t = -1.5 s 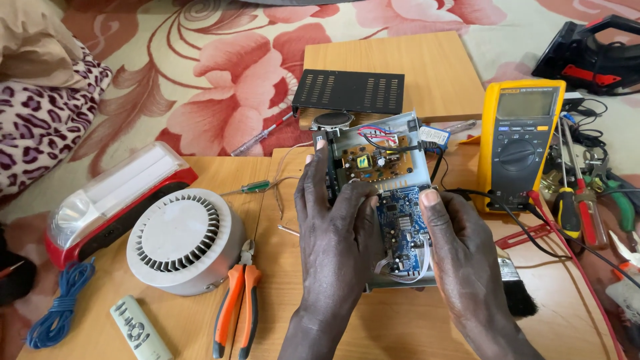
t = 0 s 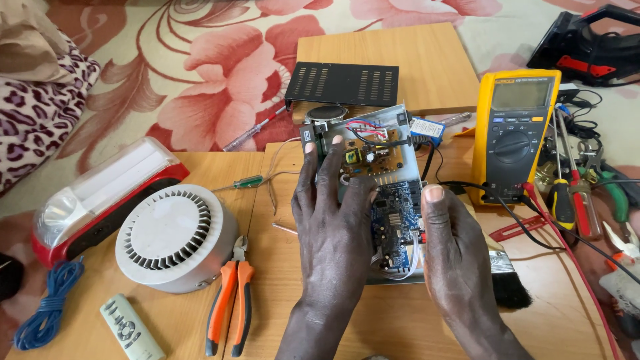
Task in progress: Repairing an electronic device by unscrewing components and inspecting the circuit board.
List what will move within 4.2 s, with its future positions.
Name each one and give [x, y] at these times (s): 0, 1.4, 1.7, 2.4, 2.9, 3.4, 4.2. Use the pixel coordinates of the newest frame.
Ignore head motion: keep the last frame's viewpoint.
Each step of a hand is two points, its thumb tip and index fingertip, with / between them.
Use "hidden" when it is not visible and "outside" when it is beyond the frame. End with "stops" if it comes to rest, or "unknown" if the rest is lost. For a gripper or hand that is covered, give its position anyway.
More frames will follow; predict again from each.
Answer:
left hand: [371, 194]/[372, 185] [368, 194]/[366, 190] [326, 172]/[294, 154] [333, 195]/[328, 187] [334, 197]/[326, 189] [326, 202]/[325, 194] [331, 189]/[326, 190]
right hand: [437, 193]/[431, 231] [421, 195]/[420, 236] [427, 194]/[423, 233] [423, 204]/[400, 198] [422, 202]/[398, 214] [421, 203]/[396, 209] [423, 203]/[403, 193]

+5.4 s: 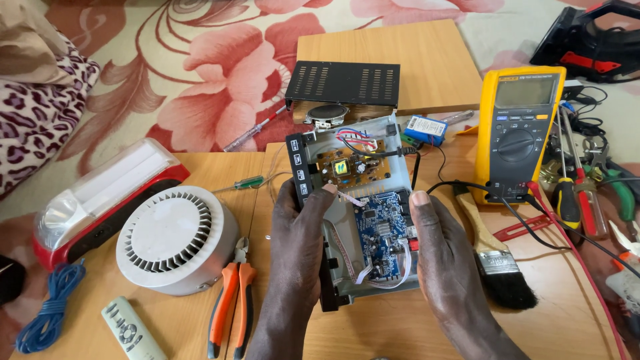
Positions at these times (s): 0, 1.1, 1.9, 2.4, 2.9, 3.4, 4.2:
open set-top box with circuit boards: [357, 204] [356, 204] [356, 204] [358, 205] [375, 217] [385, 223] [387, 226]
left hand: [328, 187]/[324, 191] [326, 200]/[322, 194] [318, 184]/[321, 192] [303, 171]/[316, 195] [317, 174]/[334, 185] [325, 181]/[343, 182] [325, 180]/[345, 185]
right hand: [421, 204]/[403, 192] [419, 200]/[398, 221] [420, 200]/[395, 207] [424, 196]/[419, 234] [412, 194]/[425, 145] [438, 180]/[437, 143] [437, 182]/[433, 146]

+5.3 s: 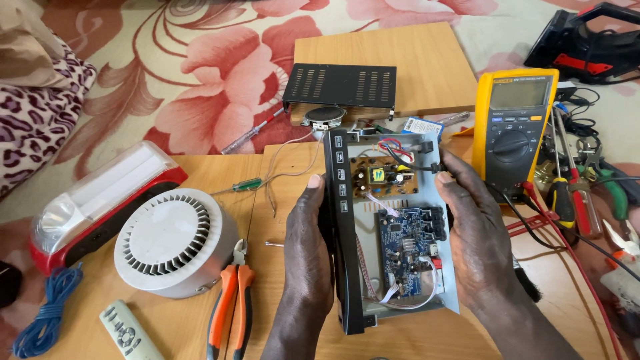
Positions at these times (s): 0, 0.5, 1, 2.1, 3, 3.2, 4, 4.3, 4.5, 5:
open set-top box with circuit boards: [390, 225] [395, 222] [393, 220] [386, 214] [384, 212] [386, 212] [386, 211] [375, 212] [373, 213] [381, 217]
left hand: [313, 180]/[350, 173] [382, 211]/[371, 172] [373, 211]/[363, 170] [364, 208]/[354, 182] [363, 207]/[352, 184] [363, 206]/[354, 185] [361, 204]/[352, 176] [355, 207]/[348, 173] [354, 212]/[344, 179] [345, 197]/[347, 194]
right hand: [441, 178]/[434, 150] [445, 178]/[433, 150] [457, 174]/[446, 148] outside outside [635, 240]/outside [573, 192]/[562, 180] [454, 205]/[449, 187] [443, 195]/[443, 176] [439, 187]/[433, 173]

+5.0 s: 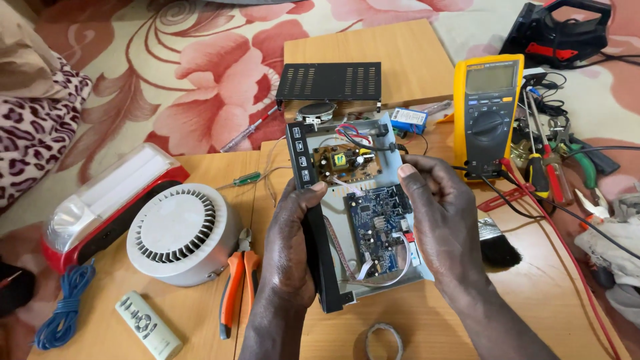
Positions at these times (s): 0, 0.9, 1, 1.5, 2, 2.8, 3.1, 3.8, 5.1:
open set-top box with circuit boards: [355, 205] [367, 224] [367, 224] [373, 218] [383, 215] [398, 202] [377, 202] [354, 215] [350, 214]
left hand: [320, 190]/[322, 186] [326, 199]/[328, 196] [326, 200]/[329, 195] [323, 200]/[344, 182] [347, 204]/[341, 153] [372, 215]/[349, 152] [336, 192]/[349, 167] [361, 222]/[309, 174] [364, 220]/[283, 169]
right hand: [405, 173]/[400, 161] [404, 172]/[401, 143] [405, 172]/[402, 143] [403, 168]/[396, 141] [402, 169]/[391, 143] [392, 193]/[372, 186] [406, 167]/[403, 138] [409, 168]/[398, 142] [411, 167]/[389, 147]

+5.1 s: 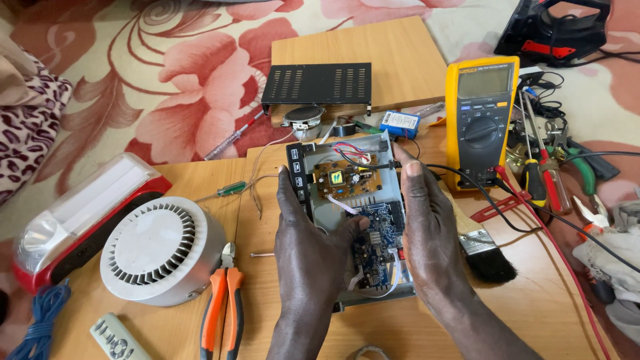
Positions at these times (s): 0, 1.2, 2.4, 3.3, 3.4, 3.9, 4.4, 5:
left hand: [365, 222]/[283, 168] [365, 221]/[292, 167] [326, 197]/[308, 176] [324, 213]/[309, 184] [324, 210]/[308, 183] [324, 212]/[309, 182] [324, 216]/[307, 183] [328, 219]/[305, 182]
right hand: [413, 168]/[392, 146] [414, 167]/[391, 147] [380, 185]/[389, 154] [411, 170]/[392, 151] stops

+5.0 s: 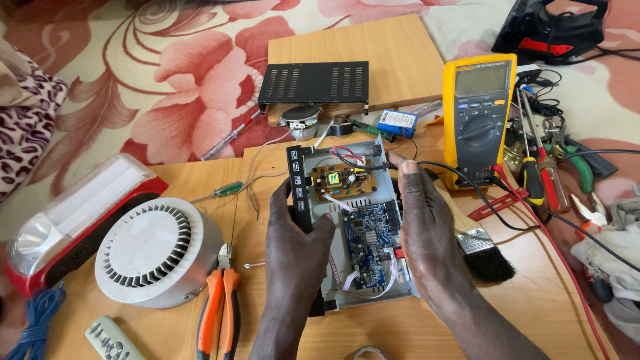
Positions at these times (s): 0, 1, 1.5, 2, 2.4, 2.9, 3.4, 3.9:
left hand: [325, 219]/[302, 182] [340, 200]/[307, 178] [330, 216]/[300, 180] [320, 223]/[305, 181] [337, 217]/[305, 183] [314, 218]/[311, 192] [323, 225]/[309, 188] [333, 207]/[313, 185]

